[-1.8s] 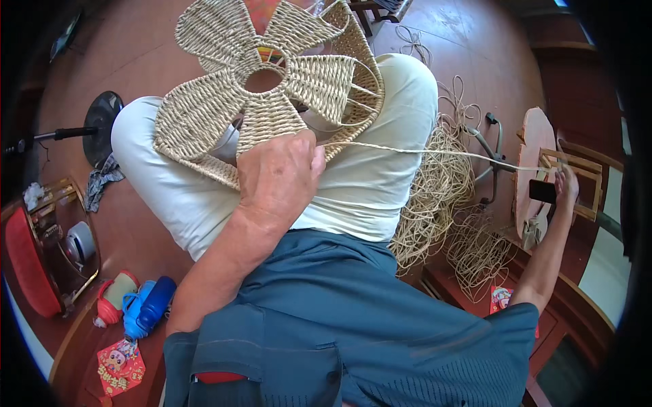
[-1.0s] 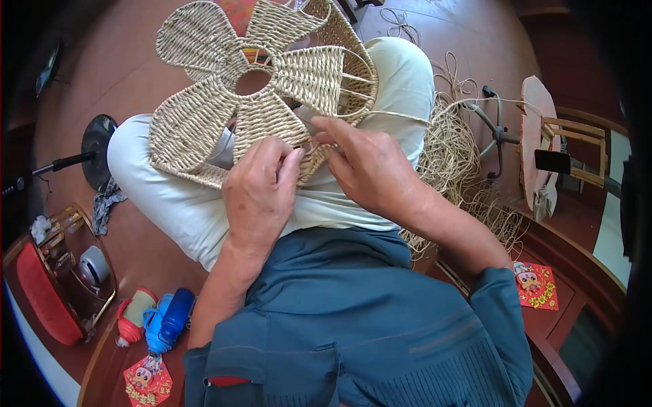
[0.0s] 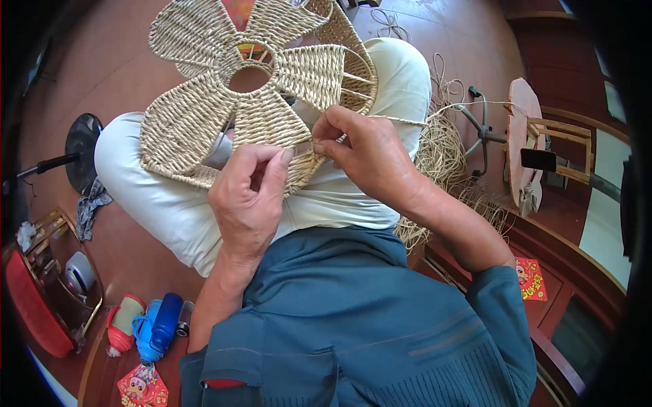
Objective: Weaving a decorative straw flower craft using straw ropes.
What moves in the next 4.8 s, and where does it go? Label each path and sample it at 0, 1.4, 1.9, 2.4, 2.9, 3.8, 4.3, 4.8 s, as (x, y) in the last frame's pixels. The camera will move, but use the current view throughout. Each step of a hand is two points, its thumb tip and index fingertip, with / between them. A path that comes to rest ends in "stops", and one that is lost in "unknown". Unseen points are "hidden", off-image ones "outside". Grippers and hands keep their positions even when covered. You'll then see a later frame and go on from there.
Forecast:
strand of straw rope: (418, 123) (410, 129) (420, 123) (141, 175) (119, 83) (233, 65) stops
left hand: (286, 155)/(280, 156) (291, 158)/(291, 149) (306, 161)/(314, 140) unknown
right hand: (326, 145)/(323, 134) (297, 153)/(284, 121) (319, 157)/(321, 123) (317, 145)/(324, 144) (316, 145)/(332, 133) (319, 144)/(317, 130) (317, 140)/(306, 119) (322, 151)/(305, 118)

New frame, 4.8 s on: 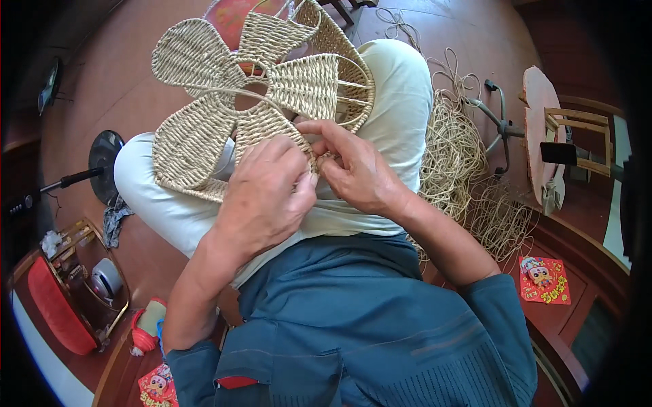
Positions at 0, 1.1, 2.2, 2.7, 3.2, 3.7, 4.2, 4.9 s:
woven straw flower basket: (259, 103) (244, 113) (244, 111) (241, 114) (246, 111) (247, 110) (247, 110) (229, 122)
strand of straw rope: (230, 90) (281, 121) (396, 81) (401, 92) (405, 145) (401, 140) (394, 140) (271, 128)
left hand: (298, 174)/(293, 167) (77, 229)/(89, 241) (254, 178)/(251, 185) (235, 172)/(240, 176) (240, 192)/(239, 157) (254, 189)/(266, 154) (251, 189)/(249, 148) (230, 204)/(229, 210)
right hand: (325, 162)/(306, 129) (469, 61)/(459, 57) (351, 155)/(352, 140) (313, 164)/(312, 154) (308, 173)/(315, 172) (290, 175)/(297, 169) (280, 178)/(273, 173) (354, 33)/(330, 39)

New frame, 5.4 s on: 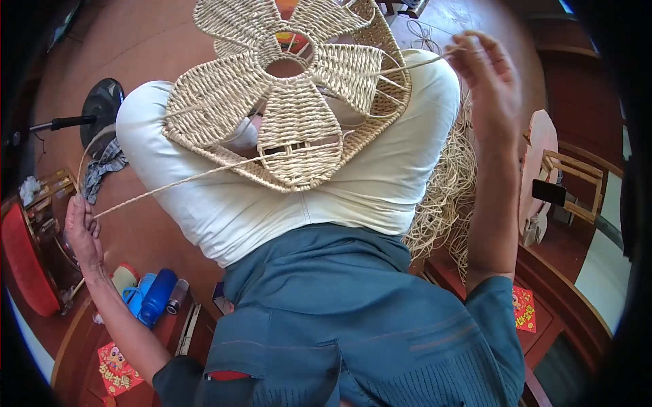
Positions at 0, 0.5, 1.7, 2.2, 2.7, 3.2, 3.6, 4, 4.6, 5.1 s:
woven straw flower basket: (287, 80) (288, 80) (290, 79) (287, 79) (284, 79) (285, 77) (287, 76) (280, 80) (274, 81) (283, 80)
strand of straw rope: (153, 192) (115, 111) (172, 168) (170, 175) (171, 175) (174, 174) (175, 171) (355, 128) (443, 60) (226, 62)
left hand: (77, 196)/(83, 207) (72, 185)/(77, 195) (249, 194)/(236, 143) (250, 176)/(246, 136) (254, 147)/(260, 130) (257, 142)/(266, 126) (255, 147)/(267, 131) (296, 178)/(289, 182) (228, 153)/(242, 163) (160, 131)/(171, 145)
right hand: (476, 43)/(465, 38) (269, 159)/(282, 156) (261, 157)/(280, 159) (286, 166)/(294, 162) (291, 163)/(291, 156) (286, 158)/(288, 148) (274, 175)/(270, 160) (422, 107)/(408, 82) (548, 41)/(551, 35) (314, 122)/(325, 113)

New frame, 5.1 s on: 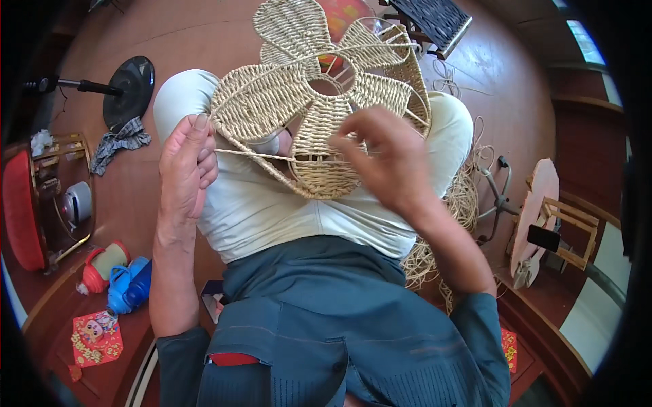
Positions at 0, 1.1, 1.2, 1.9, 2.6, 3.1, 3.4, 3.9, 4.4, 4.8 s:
woven straw flower basket: (323, 98) (329, 99) (329, 98) (330, 98) (329, 98) (329, 97) (329, 97) (331, 96) (337, 93) (336, 91)
strand of straw rope: (275, 69) (312, 83) (313, 83) (318, 86) (318, 80) (327, 89) (329, 86) (339, 81) (367, 73) (259, 162)
left hand: (200, 117)/(207, 133) (273, 183)/(274, 138) (274, 184)/(274, 139) (275, 178)/(277, 154) (274, 172)/(281, 159) (287, 159)/(288, 147) (285, 144)/(289, 137) (280, 157)/(289, 131) (261, 168)/(270, 143) (86, 161)/(94, 148)
right hand: (344, 140)/(355, 135) (297, 161)/(310, 158) (298, 161)/(311, 158) (300, 163)/(310, 158) (303, 167)/(311, 165) (308, 182)/(307, 171) (315, 173)/(315, 160) (309, 175)/(306, 162) (410, 132)/(413, 134) (467, 139)/(465, 143)

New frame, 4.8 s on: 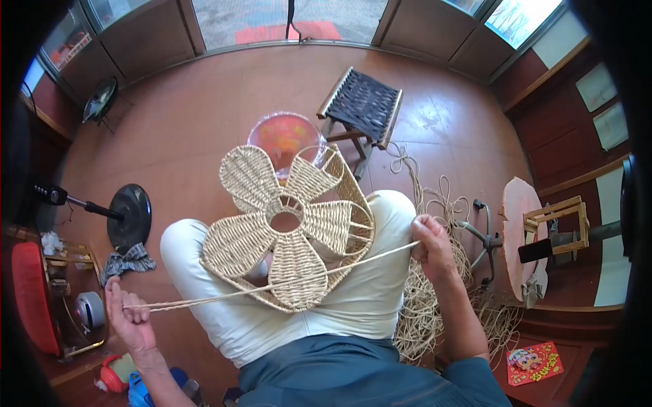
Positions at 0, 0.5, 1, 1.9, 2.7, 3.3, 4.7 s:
woven straw flower basket: (288, 229) (289, 232) (289, 232) (291, 231) (292, 231) (299, 239) (295, 230)
strand of straw rope: (244, 292) (254, 313) (203, 322) (296, 283) (222, 310) (277, 286) (416, 250)
left hand: (111, 285)/(116, 275) (199, 304)/(198, 281) (266, 298)/(266, 289) (269, 291)/(266, 291) (301, 286)/(303, 277) (225, 263)/(224, 259) (322, 275)/(315, 274)
right hand: (414, 220)/(414, 223) (318, 313)/(314, 308) (345, 265)/(343, 257) (325, 280)/(307, 267) (326, 277)/(308, 267) (321, 292)/(306, 241) (490, 195)/(493, 201)

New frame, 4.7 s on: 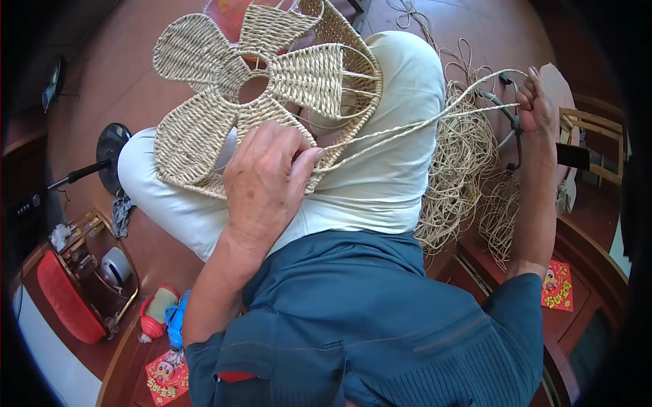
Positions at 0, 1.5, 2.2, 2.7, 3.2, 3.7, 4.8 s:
strand of straw rope: (443, 115) (408, 130) (410, 132) (411, 132) (406, 132) (409, 133) (193, 129)
left hand: (313, 153)/(302, 153) (300, 166)/(293, 165) (296, 173)/(302, 161) (297, 172)/(300, 159) (300, 164)/(293, 159) (319, 165)/(322, 156) (183, 195)/(178, 183)
right hand: (530, 69)/(534, 78) (351, 169)/(333, 121) (325, 151)/(313, 131) (314, 150)/(297, 140) (314, 155)/(306, 153) (331, 160)/(326, 130) (328, 138)/(341, 137)

